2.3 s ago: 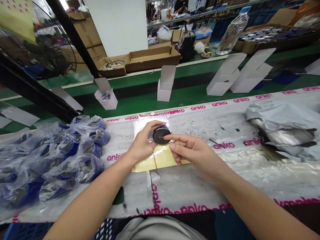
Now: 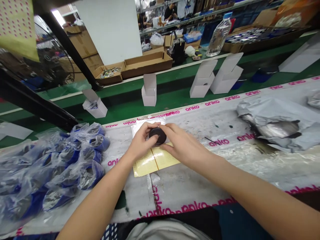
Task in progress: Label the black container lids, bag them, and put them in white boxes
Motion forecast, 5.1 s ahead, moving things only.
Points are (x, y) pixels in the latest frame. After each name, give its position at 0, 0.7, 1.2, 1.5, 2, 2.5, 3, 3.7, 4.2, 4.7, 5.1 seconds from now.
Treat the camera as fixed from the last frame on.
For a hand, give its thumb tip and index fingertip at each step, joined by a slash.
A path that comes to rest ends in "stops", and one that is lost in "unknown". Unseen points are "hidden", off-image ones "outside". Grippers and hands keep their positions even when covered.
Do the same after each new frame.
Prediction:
blue container with black lid: (157, 136) (181, 121) (185, 117) (185, 117) (183, 118) (188, 116) stops
clear plastic bag: hidden hidden hidden hidden (151, 133) (155, 127) (159, 129) (165, 139) (172, 140) (183, 130) (184, 124)
left hand: (158, 137)/(158, 128) (140, 129)/(138, 124) (138, 125)/(137, 127) (142, 128)/(139, 129) (141, 126)/(141, 128) (145, 127)/(142, 124) (152, 139)/(148, 143) (162, 135)/(158, 135) (168, 133)/(161, 133) (173, 129)/(166, 128) (174, 120)/(169, 120)
right hand: (164, 144)/(157, 130) (180, 127)/(179, 115) (201, 96)/(200, 90) (197, 100)/(194, 95) (181, 125)/(173, 107) (156, 134)/(154, 109) (172, 115)/(171, 116) (167, 128)/(170, 132) (173, 126)/(178, 130) (193, 118)/(199, 122) (194, 121)/(196, 121)

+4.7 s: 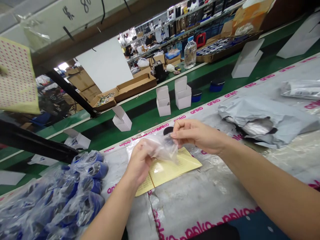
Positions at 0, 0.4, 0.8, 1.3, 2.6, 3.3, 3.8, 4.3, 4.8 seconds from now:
blue container with black lid: (169, 132) (169, 132) (170, 135) (160, 130) (95, 131) (79, 138) (60, 147) stops
clear plastic bag: (160, 149) (169, 139) (170, 132) (160, 128) (95, 129) (81, 136) (64, 144) stops
bagged blue container: (98, 172) (98, 172) (98, 172) (98, 172) (98, 172) (98, 172) (89, 173) (108, 146) (138, 111)
left hand: (157, 147)/(152, 146) (163, 135)/(158, 136) (157, 137)/(160, 134) (165, 132)/(156, 123) (144, 156)/(147, 150) (147, 157)/(150, 151) unknown
right hand: (169, 136)/(177, 138) (180, 133)/(181, 133) (185, 135)/(179, 130) (161, 121)/(164, 123) (107, 129)/(105, 121) (103, 148)/(96, 149) (95, 175)/(89, 175) (113, 153)/(110, 143) (138, 115)/(141, 110)

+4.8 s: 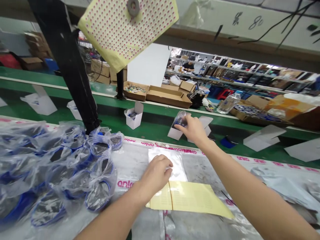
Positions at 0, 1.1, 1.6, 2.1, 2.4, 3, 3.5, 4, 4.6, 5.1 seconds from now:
bagged blue container: (181, 121) (173, 125) stops
bagged blue container: (116, 141) (116, 141) (116, 141) (128, 142) (202, 115) (195, 123) (190, 129) stops
blue container with black lid: (213, 141) (213, 141) (213, 141) (213, 141) (213, 141) (213, 141) (213, 141) (195, 136) (204, 167) (204, 167)
right hand: (175, 125)/(181, 122) (121, 151)/(115, 134) (126, 154)/(122, 129) (129, 149)/(128, 139) (194, 120)/(200, 109) (183, 135)/(184, 130) (208, 155)/(209, 157) (198, 145)/(196, 131) (215, 201)/(219, 193) (214, 195)/(210, 192)

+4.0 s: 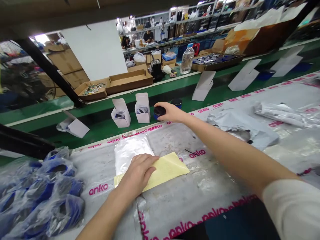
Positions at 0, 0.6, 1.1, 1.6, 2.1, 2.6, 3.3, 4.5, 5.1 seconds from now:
blue container with black lid: (159, 112) (163, 140) (163, 140) (163, 140) (163, 140) (163, 140) (160, 147) stops
yellow sticker sheet: (156, 171) (156, 175) (157, 177) (157, 176) (157, 178) (157, 173) (153, 174) stops
left hand: (153, 166)/(160, 159) (161, 154)/(163, 158) (162, 162)/(165, 160) (160, 160)/(165, 160) (163, 166)/(165, 156) (159, 158)/(159, 150) (162, 154)/(158, 136) (160, 155)/(161, 136) (161, 156)/(162, 136)
right hand: (159, 121)/(153, 109) (171, 166)/(173, 158) (169, 163)/(165, 161) (168, 161)/(164, 162) (168, 161)/(166, 164) (171, 141)/(168, 123) (169, 147)/(165, 140) (167, 150)/(162, 152) (166, 150)/(162, 151)

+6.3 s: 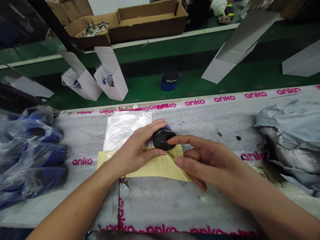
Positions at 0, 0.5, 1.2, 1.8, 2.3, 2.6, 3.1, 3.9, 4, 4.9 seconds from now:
blue container with black lid: (163, 138) (164, 139) (164, 138) (163, 130) (168, 120) stops
blue container with black lid: (170, 81) (170, 81) (170, 81) (170, 81) (170, 81) (170, 81) (170, 81) (132, 125) (132, 129) (142, 133)
yellow sticker sheet: (147, 166) (147, 166) (147, 166) (147, 166) (147, 166) (147, 166) (147, 166) (147, 166) (147, 166) (156, 168)
left hand: (168, 154)/(170, 123) (168, 153)/(171, 123) (167, 153)/(170, 123) (152, 144)/(150, 111) (124, 124)/(120, 111) (122, 124)/(121, 116) (115, 120)/(120, 115) (118, 123)/(119, 122) (117, 122)/(119, 123) (146, 167)/(150, 159)
right hand: (172, 155)/(164, 143) (168, 149)/(166, 144) (167, 138)/(183, 134) (161, 140)/(159, 117) (165, 130)/(163, 109) (173, 132)/(170, 99) (161, 90)/(161, 78) (126, 137)/(132, 117) (135, 137)/(128, 122) (162, 173)/(167, 152)

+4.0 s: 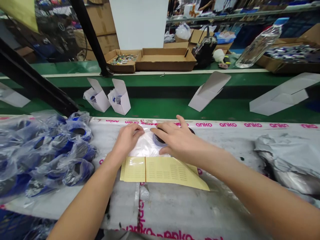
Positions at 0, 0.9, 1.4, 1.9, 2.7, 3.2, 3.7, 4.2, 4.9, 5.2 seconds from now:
blue container with black lid: (159, 138) (163, 143) (163, 143) (163, 143) (163, 143) (163, 144) (163, 146) stops
yellow sticker sheet: (162, 171) (176, 174) (169, 173) (167, 176) (166, 174) (159, 171) stops
left hand: (142, 132)/(143, 133) (180, 164)/(183, 159) (177, 170)/(184, 163) (177, 171)/(184, 171) (178, 174)/(187, 170) (160, 154)/(162, 130) (160, 150)/(167, 134) (158, 150)/(168, 136) stops
right hand: (158, 146)/(153, 133) (186, 175)/(188, 160) (189, 178)/(183, 172) (188, 180)/(182, 178) (198, 167)/(196, 165) (202, 159)/(193, 147) (175, 159)/(167, 152) stops

